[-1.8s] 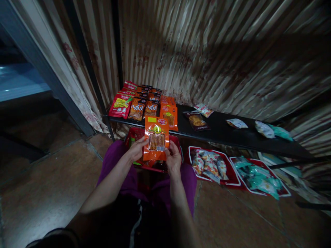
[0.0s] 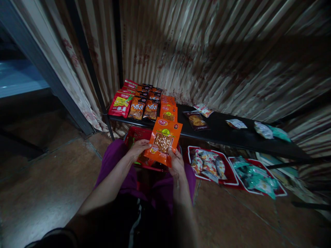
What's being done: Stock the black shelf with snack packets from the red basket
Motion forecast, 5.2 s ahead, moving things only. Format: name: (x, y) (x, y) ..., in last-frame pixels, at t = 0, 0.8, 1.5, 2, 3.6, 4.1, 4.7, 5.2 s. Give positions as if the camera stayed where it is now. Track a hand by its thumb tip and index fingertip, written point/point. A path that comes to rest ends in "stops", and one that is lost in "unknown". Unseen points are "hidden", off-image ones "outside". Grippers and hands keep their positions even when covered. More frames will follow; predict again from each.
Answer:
orange snack stick packet: (163, 141) (161, 143) (167, 139) (167, 139) (169, 119) (169, 119) (170, 115) (171, 117)
left hand: (154, 146)/(152, 144) (154, 145)/(152, 145) (160, 142)/(159, 142) (160, 142)/(159, 143) unknown
right hand: (168, 147)/(167, 145) (165, 150)/(165, 145) (172, 146)/(171, 144) (173, 146)/(171, 145) (177, 122)/(176, 122) (177, 122)/(177, 122) (178, 120)/(180, 119) (176, 116)/(179, 115)

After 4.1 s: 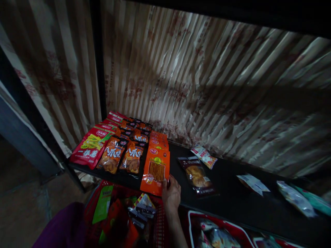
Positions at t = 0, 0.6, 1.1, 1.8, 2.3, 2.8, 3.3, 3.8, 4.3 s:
orange snack stick packet: hidden hidden hidden hidden (126, 241) (126, 241) (126, 241) (119, 232) (121, 241)
right hand: (167, 181)/(168, 176) (168, 178)/(172, 172) (166, 169)/(171, 164) (166, 170)/(170, 165) (166, 170)/(170, 164) (166, 170)/(169, 163) (155, 184)/(154, 175) (129, 235)/(127, 226) unknown

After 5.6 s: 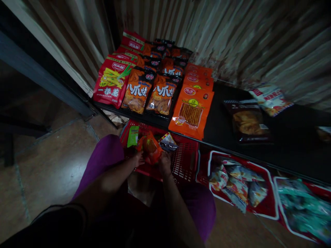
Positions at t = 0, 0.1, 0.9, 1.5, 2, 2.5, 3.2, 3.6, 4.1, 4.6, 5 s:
orange snack stick packet: (151, 148) (152, 147) (151, 186) (145, 243) (151, 245) (147, 225) (151, 213) (156, 208) (158, 192) (143, 186) (138, 192)
left hand: (144, 150)/(144, 153) (144, 148)/(145, 152) (142, 181)/(146, 169) (136, 210)/(143, 191) (139, 219)/(147, 196) (138, 195)/(145, 175) (140, 219)/(149, 177) (144, 209)/(150, 166) (153, 185)/(154, 158) (140, 182)/(151, 161) (128, 165)/(140, 161)

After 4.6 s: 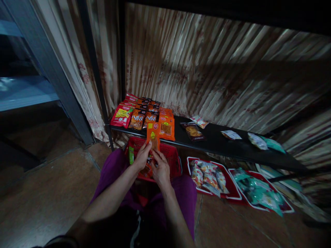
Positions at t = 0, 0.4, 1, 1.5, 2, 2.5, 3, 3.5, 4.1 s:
orange snack stick packet: (153, 141) (151, 147) (155, 155) (160, 153) (156, 148) stops
left hand: (151, 142)/(153, 140) (144, 142)/(148, 143) (147, 146)/(152, 148) (153, 160)/(154, 155) (151, 155)/(151, 151) (152, 156)/(152, 152) stops
right hand: (152, 160)/(150, 150) (166, 152)/(165, 148) (166, 154)/(165, 152) (170, 154)/(170, 153) (162, 159)/(163, 152) (162, 159)/(164, 150) (163, 159)/(164, 151) (164, 158)/(170, 148) (165, 158)/(171, 148)

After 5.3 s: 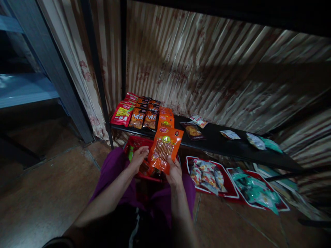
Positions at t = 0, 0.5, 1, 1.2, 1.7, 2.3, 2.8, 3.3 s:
orange snack stick packet: (164, 149) (159, 153) (162, 149) (164, 145) (169, 129) stops
left hand: (151, 150)/(149, 148) (152, 154)/(151, 153) (156, 150)/(155, 149) (159, 146)/(159, 144) (164, 132)/(162, 126) (163, 131)/(164, 127) (169, 134)/(167, 128) (169, 134)/(167, 127)
right hand: (169, 156)/(166, 153) (165, 159)/(164, 157) (167, 157)/(166, 154) (170, 150)/(170, 148) unknown

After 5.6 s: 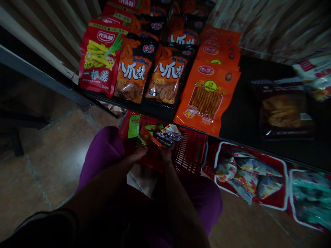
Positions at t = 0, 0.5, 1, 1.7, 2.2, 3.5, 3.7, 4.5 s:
orange snack stick packet: hidden (161, 151) (145, 175) outside outside (150, 243) outside outside

